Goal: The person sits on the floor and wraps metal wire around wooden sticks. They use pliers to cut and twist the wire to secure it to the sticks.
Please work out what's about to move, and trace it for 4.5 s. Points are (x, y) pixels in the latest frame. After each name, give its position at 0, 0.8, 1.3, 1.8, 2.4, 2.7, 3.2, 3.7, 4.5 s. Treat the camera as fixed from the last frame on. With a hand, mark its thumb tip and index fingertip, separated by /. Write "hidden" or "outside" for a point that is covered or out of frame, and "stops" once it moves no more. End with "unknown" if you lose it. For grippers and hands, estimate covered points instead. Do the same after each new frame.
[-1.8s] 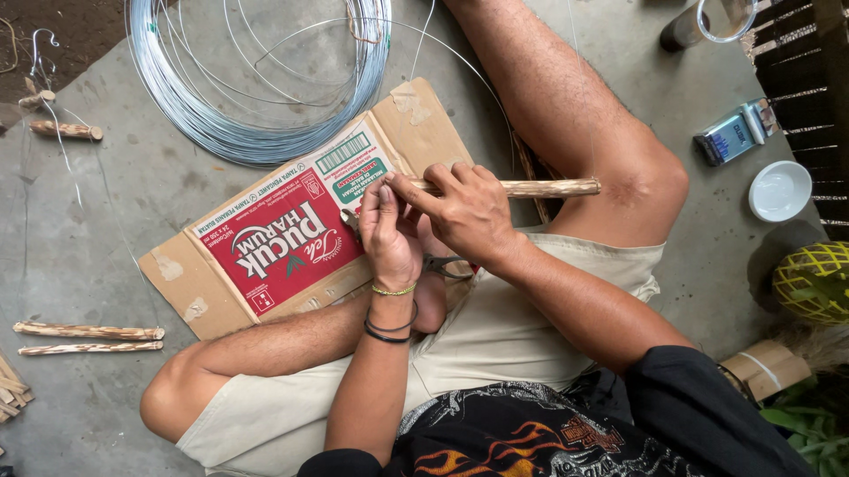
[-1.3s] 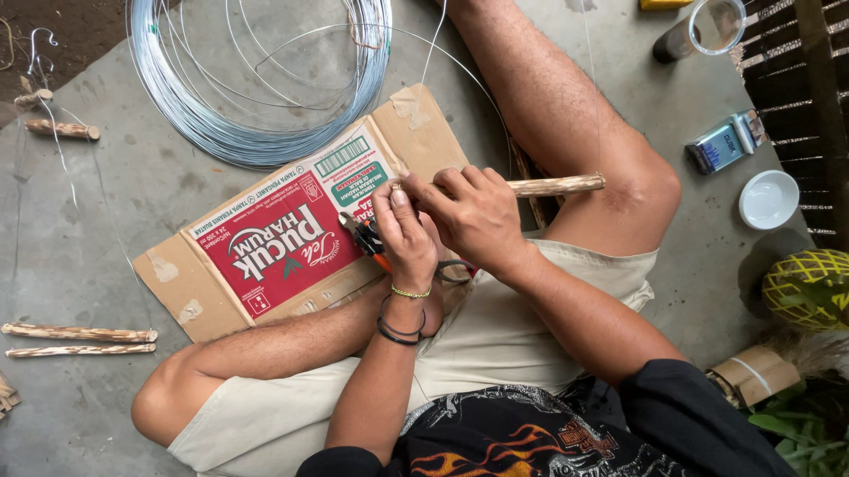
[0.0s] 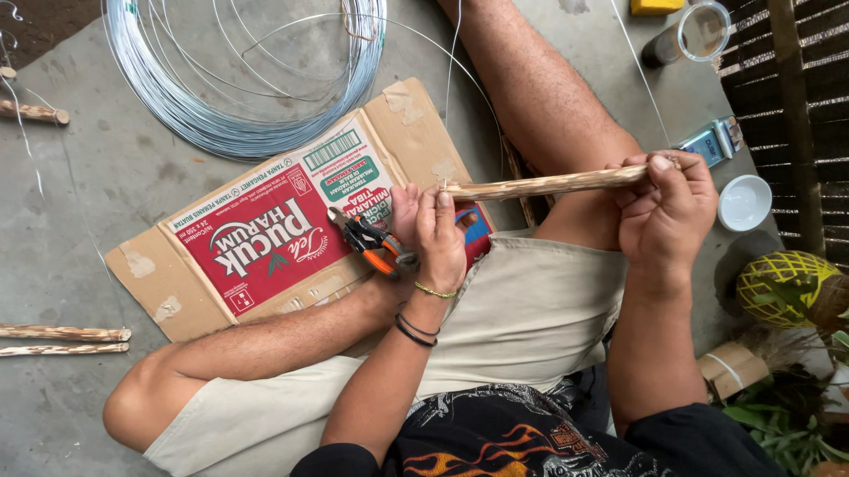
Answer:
peeled wooden stick with wire attached: (550, 183) (515, 177) (436, 226) (281, 311) (227, 340) (174, 341) (190, 331) (188, 342) (211, 286)
thin metal wire strand: (451, 66) (409, 96) (265, 164) (115, 234) (35, 244) outside (40, 211) outside (34, 256)
left hand: (441, 194)/(454, 188) (386, 185)/(401, 171) (304, 259)/(315, 236) (175, 359)/(178, 336) (104, 402)/(119, 372) (24, 406)/(42, 372) (50, 393)/(69, 360) (49, 411)/(67, 380) (145, 366)/(149, 340)
right hand: (663, 157)/(662, 160) (711, 84)/(636, 79) (580, 159)/(548, 185) (373, 197)/(374, 186) (127, 46)/(111, 63) (64, 23)/(63, 29) (110, 31)/(88, 35) (66, 37)/(46, 40) (283, 200)/(277, 190)

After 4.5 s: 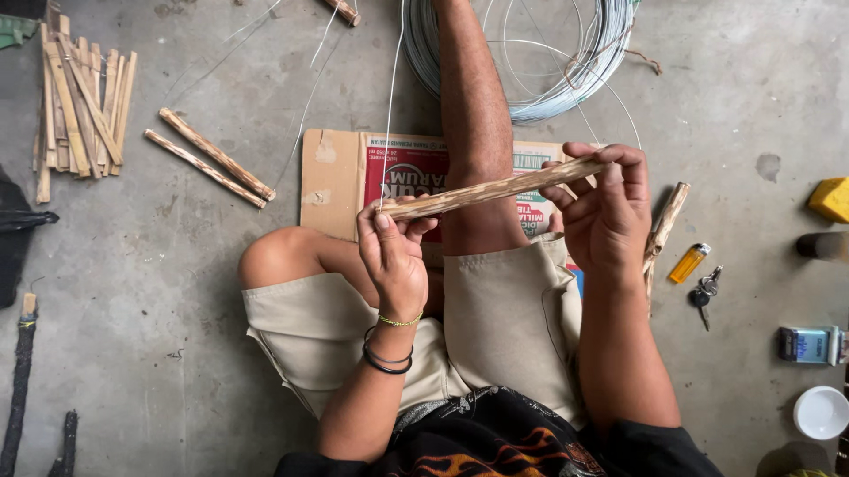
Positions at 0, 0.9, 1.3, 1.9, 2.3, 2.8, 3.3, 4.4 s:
peeled wooden stick with wire attached: (491, 189) (498, 197) (503, 227) (498, 210) (503, 192) stops
thin metal wire strand: (394, 86) (395, 88) (404, 87) (413, 95) (409, 100) (410, 105) (412, 100) (416, 99)
left hand: (382, 216)/(393, 200) (389, 202)/(395, 198) (379, 214)/(386, 212) (402, 224)/(410, 218) (397, 225)/(405, 222) (399, 223)/(407, 222) (395, 221)/(398, 218) (405, 184)/(399, 188)
right hand: (613, 163)/(606, 154) (568, 181)/(593, 164) (590, 184)/(601, 164) (589, 187)/(608, 169) (591, 177)/(612, 167) (587, 175)/(608, 166) (582, 174)/(606, 165) (578, 178)/(602, 169)

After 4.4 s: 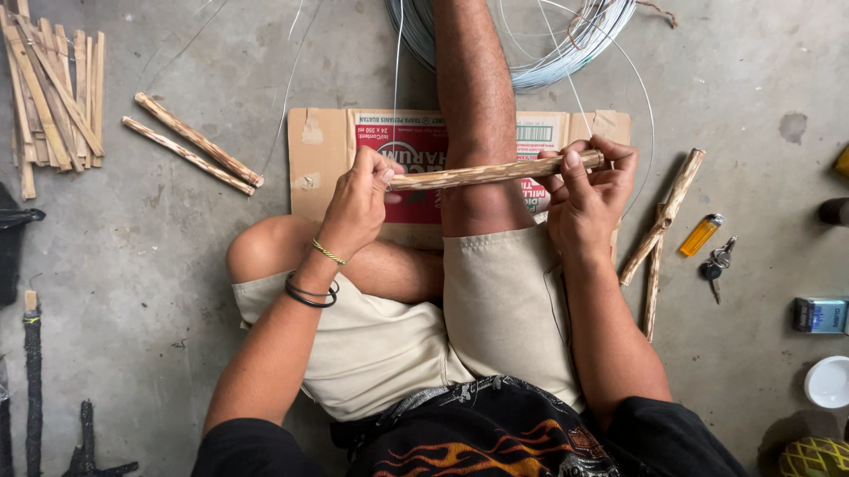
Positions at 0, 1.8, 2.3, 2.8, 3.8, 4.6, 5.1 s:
peeled wooden stick with wire attached: (491, 172) (457, 200) (457, 189) (461, 189) (447, 180) (458, 181) (467, 158)
thin metal wire strand: (397, 73) (397, 57) (387, 45) (383, 60) (370, 81) (378, 84) (389, 80)
left hand: (390, 165)/(385, 171) (361, 181)/(369, 189) (360, 179)/(368, 187) (364, 179)/(371, 185) (336, 182)/(361, 177) (367, 193)/(370, 175) (389, 185)/(386, 163)
right hand: (572, 153)/(598, 142) (579, 8)/(560, 15) outside (500, 10)/outside (406, 197)/(385, 172) (406, 200)/(385, 176) (402, 190)/(389, 162)

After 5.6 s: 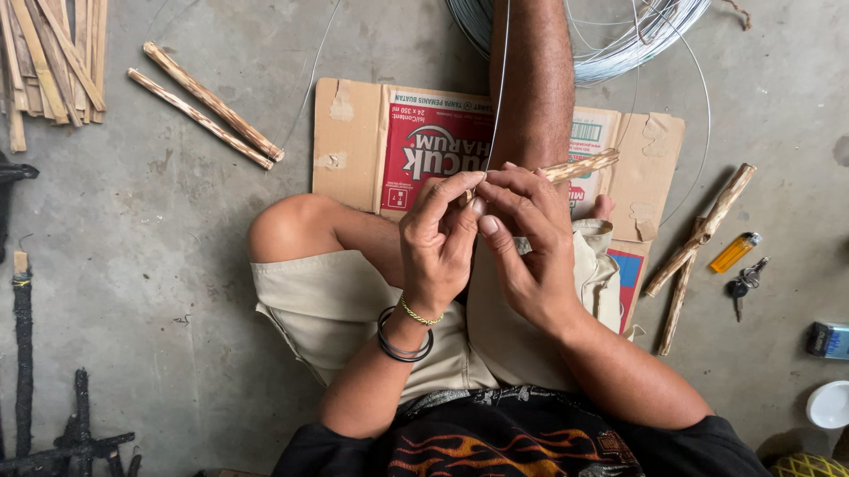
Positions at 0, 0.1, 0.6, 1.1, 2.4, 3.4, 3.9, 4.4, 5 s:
thin metal wire strand: (501, 86) (502, 87) (501, 90) (494, 93) (488, 92) (470, 98) (481, 103) (490, 102) (499, 104)
left hand: (475, 197)/(478, 173) (475, 195)/(479, 173) (475, 196)/(479, 176) (472, 196)/(482, 178) (481, 181)/(472, 155) (470, 193)/(462, 179) (474, 202)/(467, 187) (488, 219)/(448, 189) (500, 216)/(470, 193)
right hand: (486, 219)/(484, 184) (485, 218)/(482, 185) (480, 200)/(480, 185) (475, 199)/(480, 185) (492, 186)/(501, 169) (477, 206)/(473, 187) (475, 195)/(490, 195) (479, 194)/(498, 200) (505, 198)/(515, 193)

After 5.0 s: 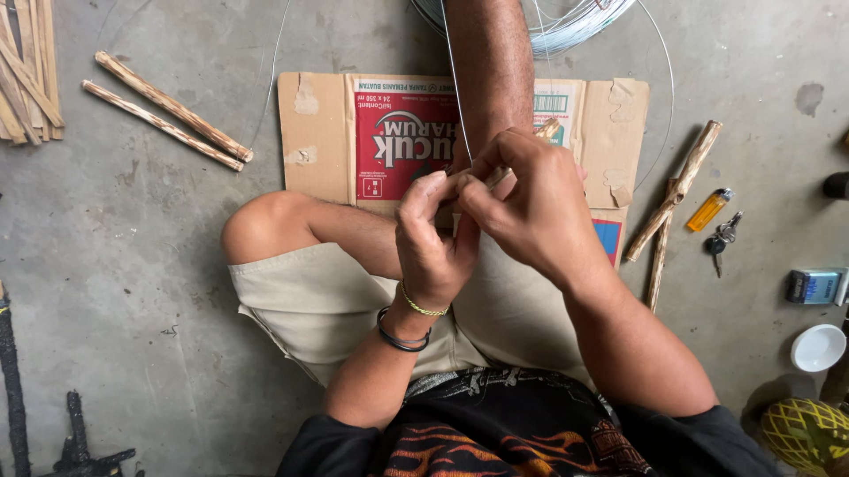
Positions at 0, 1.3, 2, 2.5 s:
peeled wooden stick with wire attached: (501, 164) hidden (371, 267) (420, 259)
thin metal wire strand: (455, 82) hidden (446, 227) (479, 228)
right hand: (473, 179)/(483, 173) (606, 209)/(612, 204) (485, 203)/(523, 165) (500, 197)/(526, 151)

